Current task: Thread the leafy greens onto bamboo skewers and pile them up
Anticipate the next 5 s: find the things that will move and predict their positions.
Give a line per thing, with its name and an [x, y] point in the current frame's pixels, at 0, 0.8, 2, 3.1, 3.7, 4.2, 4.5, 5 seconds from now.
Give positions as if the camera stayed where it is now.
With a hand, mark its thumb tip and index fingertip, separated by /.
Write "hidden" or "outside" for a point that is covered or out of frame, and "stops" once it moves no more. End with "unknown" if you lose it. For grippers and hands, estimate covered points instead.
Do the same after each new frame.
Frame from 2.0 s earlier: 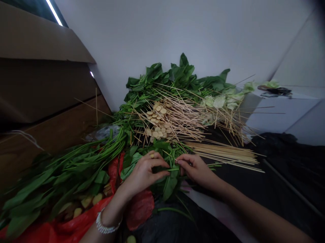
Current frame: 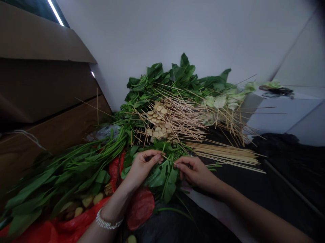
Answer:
bamboo skewer with leafy greens: [171, 163] [201, 135] [173, 163] [171, 164] [196, 134] [202, 131] [198, 135] [179, 159]
leafy green stem: hidden hidden [153, 161] [158, 166] hidden hidden hidden hidden
left hand: [164, 155]/[164, 156] [168, 161]/[168, 161] [157, 151]/[156, 147] [164, 158]/[161, 155] [153, 146]/[156, 146] [169, 166]/[170, 168] [166, 167]/[167, 169] [160, 153]/[159, 147]
right hand: [175, 166]/[172, 170] [204, 135]/[203, 138] [181, 166]/[180, 171] [176, 166]/[177, 172] [200, 140]/[198, 142] [204, 136]/[203, 138] [201, 142]/[201, 145] [187, 165]/[185, 171]

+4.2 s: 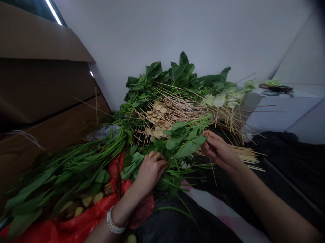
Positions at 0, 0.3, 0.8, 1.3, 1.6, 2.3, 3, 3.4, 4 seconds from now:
bamboo skewer with leafy greens: [202, 130] [197, 134] [179, 159] [172, 161] [172, 161] [171, 163] [205, 129] [199, 131] [184, 147]
leafy green stem: hidden hidden [154, 153] [157, 162] [157, 163] [160, 166] hidden hidden hidden
left hand: [168, 165]/[170, 167] [166, 167]/[166, 169] [159, 152]/[158, 147] [164, 156]/[163, 150] [162, 154]/[162, 151] [165, 159]/[162, 156] [156, 151]/[156, 151] [161, 159]/[161, 159] [152, 150]/[152, 148]
right hand: [203, 135]/[202, 137] [201, 141]/[201, 144] [187, 164]/[185, 170] [179, 163]/[178, 167] [178, 164]/[177, 169] [175, 167]/[175, 171] [204, 139]/[209, 138] [201, 139]/[203, 142] [190, 154]/[189, 159]

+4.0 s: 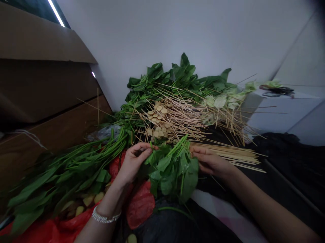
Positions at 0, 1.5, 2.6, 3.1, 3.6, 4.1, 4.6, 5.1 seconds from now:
bamboo skewer with leafy greens: [185, 147] [171, 163] [169, 164] [169, 166] [199, 132] [197, 131] [191, 137] [171, 161]
leafy green stem: [150, 155] [157, 168] [157, 168] [160, 170] hidden hidden hidden hidden
leafy green stem: hidden hidden hidden hidden hidden hidden [139, 147] [152, 157]
left hand: [154, 150]/[153, 148] [163, 157]/[161, 154] [165, 159]/[163, 163] [169, 162]/[168, 164] [151, 150]/[151, 150] [152, 160]/[155, 160] [148, 148]/[145, 141] [155, 153]/[157, 147]
right hand: [191, 154]/[190, 159] [177, 167]/[177, 172] [174, 168]/[174, 174] [172, 168]/[173, 174] [202, 137]/[202, 141] [200, 139]/[200, 143] [196, 144]/[195, 148] [177, 163]/[179, 171]

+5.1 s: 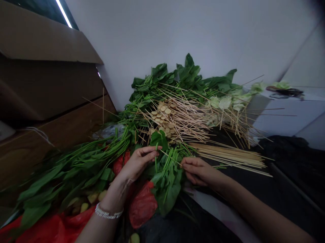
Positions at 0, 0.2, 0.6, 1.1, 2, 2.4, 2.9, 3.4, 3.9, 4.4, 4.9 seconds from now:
bamboo skewer with leafy greens: [174, 161] [173, 162] [174, 162] [173, 163] [172, 165] [173, 162] [203, 135] [200, 137] [183, 152] [173, 163] [174, 163]
leafy green stem: [156, 157] [156, 158] [157, 158] [157, 158] [158, 161] [162, 162] hidden hidden hidden hidden hidden
left hand: [159, 153]/[160, 147] [159, 154]/[159, 148] [161, 155]/[159, 151] [160, 154]/[159, 151] [162, 157]/[160, 155] [162, 157]/[163, 155] [154, 156]/[153, 156] [151, 166]/[153, 165] [155, 151]/[157, 149] [158, 153]/[158, 151] [160, 153]/[159, 153]
right hand: [181, 164]/[183, 172] [180, 166]/[181, 174] [180, 166]/[181, 173] [179, 167]/[180, 174] [177, 169]/[179, 175] [181, 165]/[183, 171] [208, 146]/[205, 147] [206, 145]/[203, 148] [192, 159]/[192, 164] [181, 168]/[183, 175] [181, 168]/[183, 175]

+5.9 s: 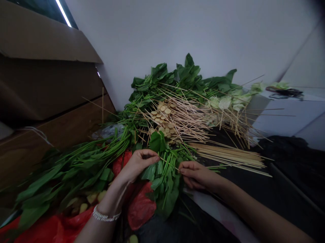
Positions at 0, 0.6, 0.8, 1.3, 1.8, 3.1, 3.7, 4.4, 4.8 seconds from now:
bamboo skewer with leafy greens: [172, 165] [171, 167] [171, 164] [165, 149] [177, 119] [210, 87] [207, 89] stops
left hand: [161, 158]/[159, 158] [164, 164]/[162, 163] [165, 164]/[165, 155] [159, 156]/[153, 138] unknown
right hand: [179, 170]/[181, 176] [176, 171]/[179, 177] [177, 168]/[179, 175] [183, 162]/[179, 169] [194, 150]/[189, 153] [207, 94]/[209, 92] [200, 126]/[195, 128] [213, 158]/[212, 158] [212, 155]/[210, 157]

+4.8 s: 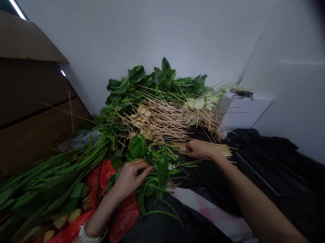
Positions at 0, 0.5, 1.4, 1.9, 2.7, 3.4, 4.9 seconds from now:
bamboo skewer: hidden [188, 152] [179, 165] [174, 161] [160, 159] [159, 160] [168, 152]
leafy green stem: hidden hidden [148, 179] [135, 174] [132, 179] [130, 179] [151, 180]
left hand: [152, 167]/[150, 173] [152, 167]/[150, 173] [156, 182]/[157, 177] [146, 162]/[149, 151] [141, 157]/[145, 156] [142, 157]/[144, 163] unknown
right hand: [191, 153]/[189, 155] [194, 161]/[191, 163] [183, 163]/[181, 167] [179, 159]/[177, 164] [163, 161]/[160, 165] [162, 162]/[159, 167] [166, 160]/[164, 164]

